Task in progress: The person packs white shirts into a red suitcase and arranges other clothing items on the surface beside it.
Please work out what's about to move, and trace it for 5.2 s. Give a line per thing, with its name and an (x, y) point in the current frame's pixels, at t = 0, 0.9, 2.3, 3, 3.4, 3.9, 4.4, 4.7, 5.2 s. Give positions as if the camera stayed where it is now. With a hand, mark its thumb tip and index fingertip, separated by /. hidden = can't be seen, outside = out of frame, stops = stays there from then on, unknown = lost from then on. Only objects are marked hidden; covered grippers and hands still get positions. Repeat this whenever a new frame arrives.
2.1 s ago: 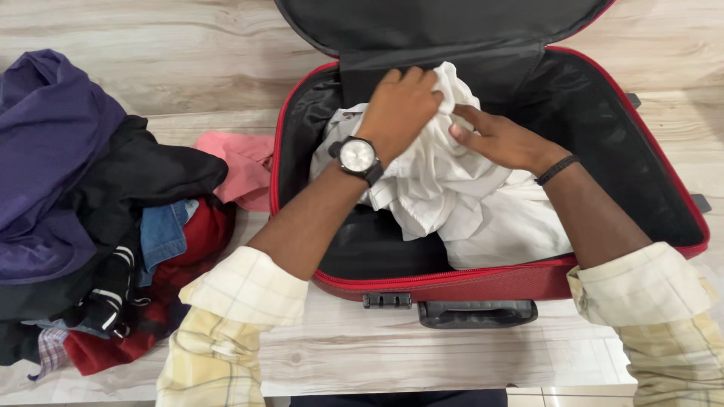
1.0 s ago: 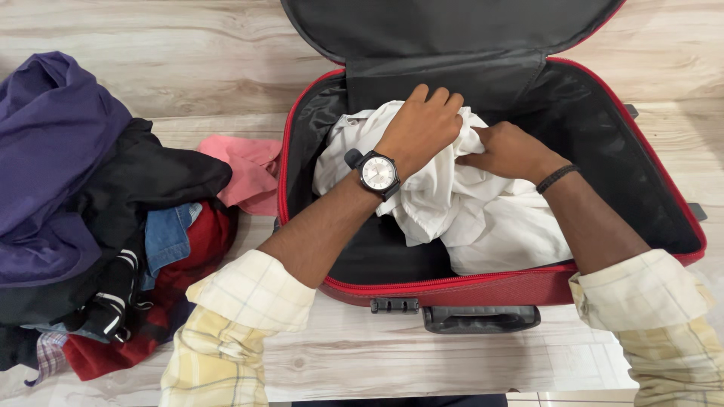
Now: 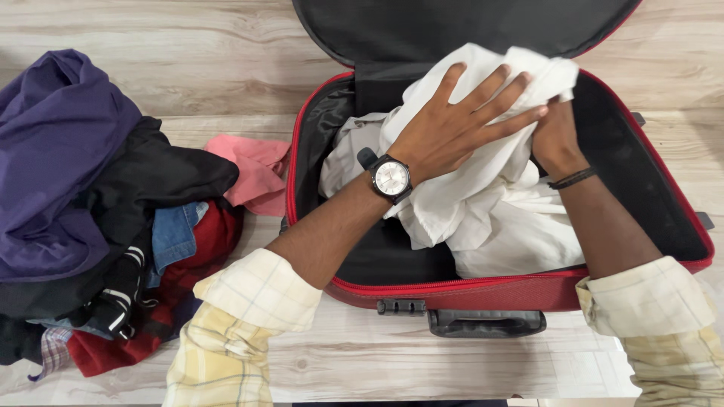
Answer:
white shirt with black buttons: (469, 170) (463, 105) (438, 181) (454, 158) (452, 152) (469, 161) (466, 165) (439, 149) (450, 177)
left hand: (480, 123)/(546, 106) (384, 59)/outside (429, 123)/(455, 104) (434, 97)/(460, 76) (430, 82)/(450, 56) (452, 149)/(456, 145) (480, 126)/(471, 136) (406, 28)/(421, 32) (490, 115)/(504, 83)
right hand: (535, 90)/(524, 78) (598, 54)/(587, 37) (504, 113)/(489, 103) (558, 68)/(516, 73) (504, 137)/(505, 69) (576, 66)/(527, 65) (603, 58)/(521, 56) (546, 78)/(495, 82) (495, 113)/(495, 100)

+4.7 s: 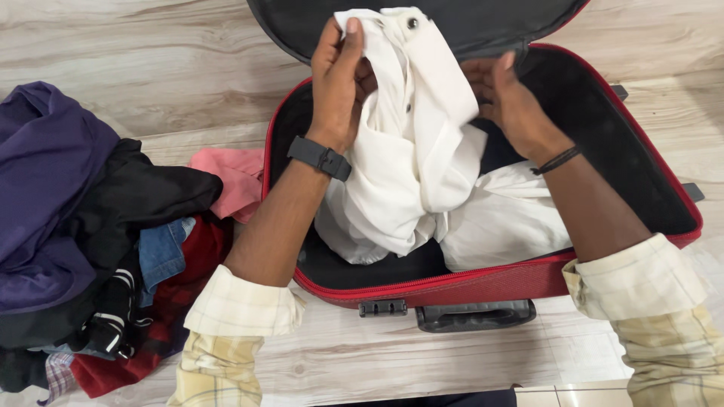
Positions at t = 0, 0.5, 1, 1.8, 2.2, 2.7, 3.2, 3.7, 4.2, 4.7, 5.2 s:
white shirt with black buttons: (407, 141) (423, 168) (452, 130) (415, 159) (412, 167) (426, 158) (415, 153) stops
left hand: (357, 22)/(375, 24) (452, 102)/(464, 67) (428, 145)/(402, 133) (409, 58)/(422, 86) (418, 58)/(423, 64) (418, 44)/(419, 54) (416, 51)/(419, 59) (422, 46)/(425, 57) (412, 38)/(410, 54) (418, 40)/(428, 48) (424, 46)/(428, 54)
right hand: (508, 57)/(463, 66) (463, 98)/(462, 84) (563, 34)/(566, 30) (438, 115)/(446, 85) (423, 133)/(432, 119) (448, 48)/(471, 46) (417, 66)/(435, 64) (422, 65)/(424, 48) (431, 62)/(445, 60) (423, 70)/(440, 64) (439, 51)/(452, 55)

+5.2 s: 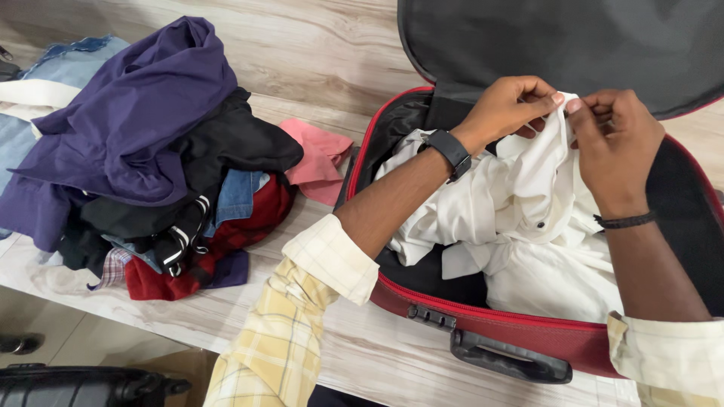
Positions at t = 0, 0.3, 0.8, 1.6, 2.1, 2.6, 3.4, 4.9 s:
left hand: (560, 98)/(556, 106) (560, 99)/(562, 104) (563, 105)/(561, 113) (564, 116)/(546, 120) (539, 120)/(557, 91) (561, 111)/(571, 101) (548, 128)/(534, 128) (569, 132)/(559, 133)
right hand: (575, 106)/(585, 113) (571, 102)/(577, 110) (577, 112)/(579, 113) (566, 125)/(585, 110) (560, 128)/(583, 110) (565, 110)/(571, 119) (606, 109)/(611, 104) (575, 128)/(598, 121)

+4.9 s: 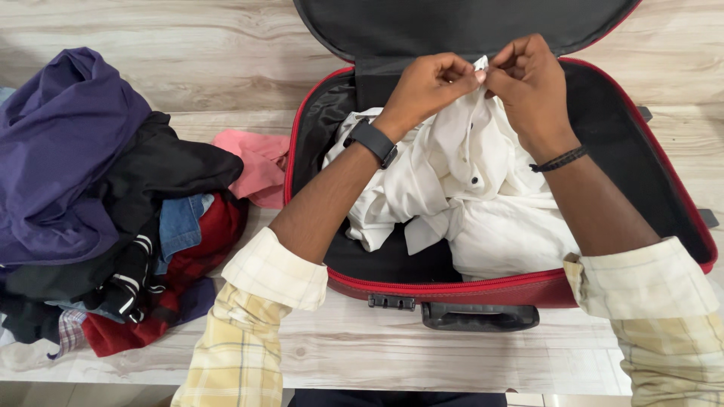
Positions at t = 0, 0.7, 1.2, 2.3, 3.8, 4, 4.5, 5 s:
left hand: (480, 77)/(472, 80) (421, 28)/(423, 36) (469, 87)/(465, 75) (473, 73)/(459, 80) (473, 76)/(469, 70) (458, 57)/(460, 49) (466, 79)/(483, 62) (468, 68)/(461, 72)
right hand: (485, 71)/(504, 59) (543, 40)/(559, 25) (534, 36)/(551, 19) (478, 73)/(485, 68) (495, 65)/(487, 68) (518, 50)/(509, 53) (558, 26)/(553, 27) (499, 48)/(513, 52)

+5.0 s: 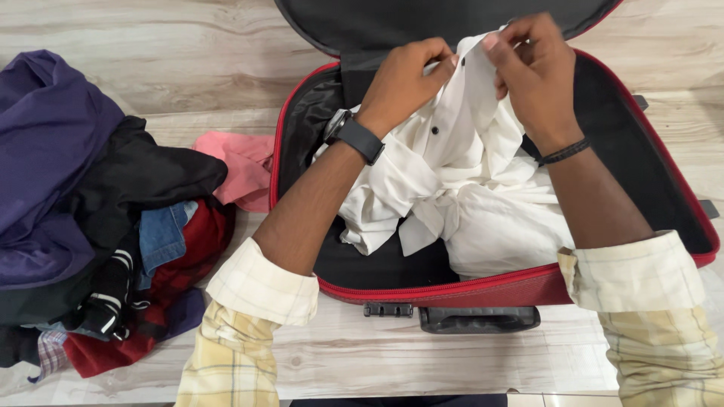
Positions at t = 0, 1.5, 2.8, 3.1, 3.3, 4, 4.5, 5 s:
white shirt with black buttons: (436, 153) (438, 154) (438, 158) (440, 156) (440, 156) (451, 123) (449, 150) (438, 153)
left hand: (456, 60)/(449, 63) (465, 58)/(454, 57) (462, 75)/(455, 68) (461, 73)/(458, 67) (459, 67)/(456, 62) (398, 8)/(386, 0) (466, 85)/(461, 83) (451, 62)/(442, 71)
right hand: (488, 38)/(502, 42) (481, 63)/(475, 66) (475, 62)/(475, 65) (476, 58)/(475, 65) (479, 55)/(478, 63) outside/(560, 5) (510, 26)/(512, 16) (453, 76)/(462, 68)

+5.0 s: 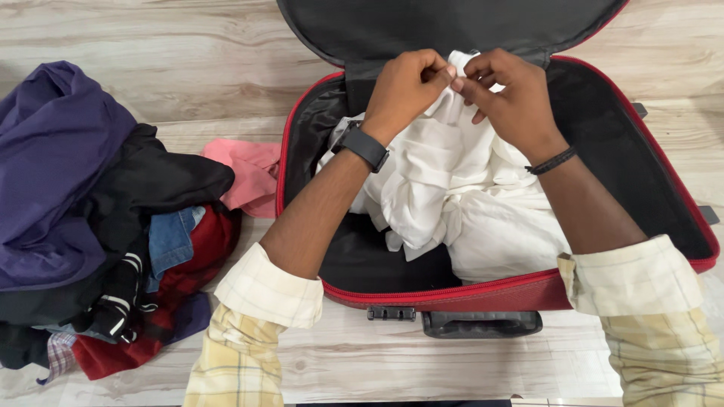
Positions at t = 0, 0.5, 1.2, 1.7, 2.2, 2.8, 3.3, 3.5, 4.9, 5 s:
white shirt with black buttons: (441, 158) (442, 157) (450, 156) (450, 165) (454, 155) (456, 155) (457, 156) (456, 157) (483, 127) (483, 128)
left hand: (454, 70)/(446, 79) (453, 72)/(441, 81) (456, 78)/(461, 72) (473, 95)/(481, 81) (468, 59)/(456, 58) (471, 73)/(467, 66) (468, 76)/(463, 72) (470, 75)/(463, 67) (452, 61)/(459, 53) (403, 28)/(422, 47)
right hand: (456, 84)/(465, 76) (464, 72)/(469, 68) (496, 70)/(483, 76) (471, 94)/(464, 92) (495, 61)/(489, 63) (487, 63)/(485, 64) (486, 62)/(483, 65) (492, 60)/(484, 64) (622, 3)/outside outside

